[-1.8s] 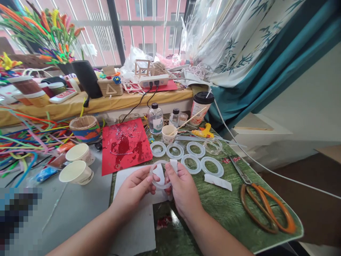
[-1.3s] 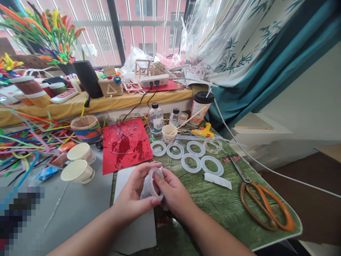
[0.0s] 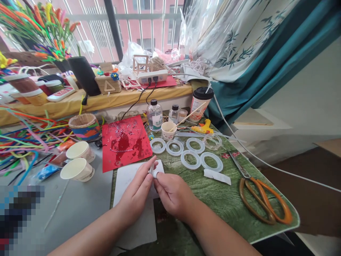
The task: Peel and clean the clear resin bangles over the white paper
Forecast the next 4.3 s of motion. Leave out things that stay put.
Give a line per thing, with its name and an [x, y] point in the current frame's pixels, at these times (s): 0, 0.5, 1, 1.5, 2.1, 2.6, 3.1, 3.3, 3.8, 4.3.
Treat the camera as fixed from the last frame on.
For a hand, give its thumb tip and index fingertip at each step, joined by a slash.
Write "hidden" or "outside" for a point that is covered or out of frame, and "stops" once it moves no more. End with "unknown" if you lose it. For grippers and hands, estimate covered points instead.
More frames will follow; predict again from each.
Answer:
small folded white paper piece: [156, 174] [158, 175] [159, 172] [156, 178] [161, 166] [155, 175] [156, 176] [155, 175] [151, 181] [154, 178]
left hand: [151, 175]/[155, 159] [152, 180]/[160, 164] [153, 180]/[158, 163] [151, 175]/[157, 160] [153, 176]/[156, 161] [153, 176]/[160, 163] [150, 174]/[154, 162] [150, 173]/[154, 161] [148, 170]/[152, 161] [151, 175]/[158, 164]
right hand: [154, 182]/[161, 192] [154, 177]/[157, 192] [155, 173]/[156, 185] [151, 181]/[154, 192] [154, 170]/[156, 184] [154, 181]/[157, 191] [156, 181]/[159, 190] [154, 183]/[156, 192] [151, 187]/[155, 196] [151, 183]/[157, 194]

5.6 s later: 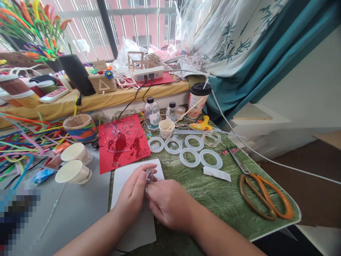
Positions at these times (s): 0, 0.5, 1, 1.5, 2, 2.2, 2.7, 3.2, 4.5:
small folded white paper piece: [148, 183] [153, 173] [150, 179] [149, 181] [147, 183] [154, 175] [148, 185] hidden [153, 172]
right hand: [148, 194]/[151, 201] [152, 186]/[157, 196] [151, 189]/[155, 198] [148, 197]/[151, 205] [147, 189]/[152, 199] [150, 178]/[156, 191] [149, 191]/[154, 201] [150, 189]/[152, 198] [153, 185]/[157, 195]

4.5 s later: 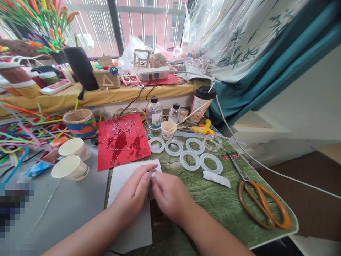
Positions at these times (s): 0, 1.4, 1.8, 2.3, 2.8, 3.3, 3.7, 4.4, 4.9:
small folded white paper piece: [153, 173] [150, 181] [160, 168] [149, 181] [148, 185] [149, 183] [153, 172] [147, 188] [148, 183]
right hand: [152, 187]/[156, 197] [149, 187]/[153, 198] [158, 172]/[157, 185] [151, 188]/[153, 198] [149, 191]/[154, 201] [148, 192]/[149, 199] [149, 188]/[150, 198] [148, 195]/[149, 202] [149, 193]/[150, 202]

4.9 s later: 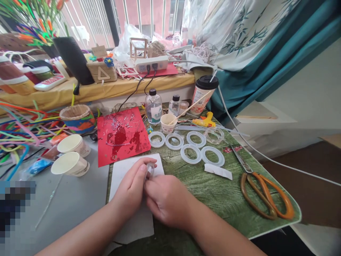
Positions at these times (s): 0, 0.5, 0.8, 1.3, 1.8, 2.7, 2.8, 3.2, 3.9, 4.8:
clear resin bangle: [149, 173] [151, 179] [153, 178] [150, 180] [158, 174] [140, 168] [139, 172] [134, 171] [149, 174] [149, 170]
small folded white paper piece: [148, 176] [168, 162] [169, 163] [166, 167] [176, 159] [162, 161] [156, 164] [154, 164] [156, 163] [153, 171]
left hand: [146, 163]/[155, 163] [149, 158]/[150, 162] [155, 165]/[156, 161] [152, 162]/[152, 167] [154, 171]/[156, 155] [146, 168]/[144, 153] [138, 163]/[145, 160] [132, 159]/[138, 155] [149, 173]/[151, 157] [150, 171]/[151, 157]
right hand: [149, 186]/[151, 195] [156, 166]/[158, 166] [158, 165]/[159, 168] [156, 171]/[158, 176] [164, 159]/[164, 162] [158, 162]/[154, 166] [155, 162]/[152, 173] [150, 163]/[151, 174] [155, 166]/[156, 178] [151, 174]/[154, 187]

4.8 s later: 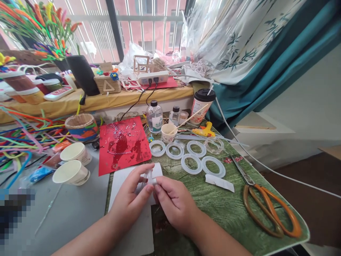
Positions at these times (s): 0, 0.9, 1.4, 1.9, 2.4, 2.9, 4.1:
small folded white paper piece: [154, 181] [152, 178] [157, 174] [153, 177] [150, 176] [151, 178] [151, 179]
left hand: [151, 182]/[153, 166] [151, 181]/[154, 167] [151, 180]/[155, 168] [149, 178]/[155, 166] [147, 177]/[152, 164] [147, 175]/[153, 165] [138, 166]/[148, 162]

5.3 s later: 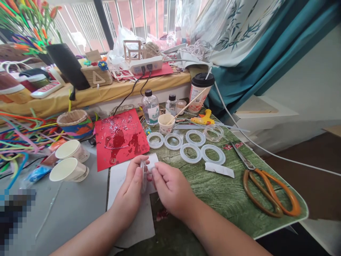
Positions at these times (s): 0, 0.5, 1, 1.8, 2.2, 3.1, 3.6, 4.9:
clear resin bangle: [144, 176] [145, 177] [148, 177] [142, 172] [148, 175] [169, 162] stops
small folded white paper piece: [151, 167] [152, 165] [151, 167] [159, 166] [164, 165] [191, 145] [212, 135] [156, 164]
clear resin bangle: [214, 133] [214, 133] [214, 133] [214, 133] [214, 133] [214, 133] hidden [139, 171]
right hand: [151, 173]/[152, 186] [153, 172]/[152, 182] [151, 173]/[152, 185] [146, 197]/[142, 200] [151, 169]/[155, 168] [183, 142]/[187, 153] [209, 140]/[210, 141] [152, 164]/[148, 173]

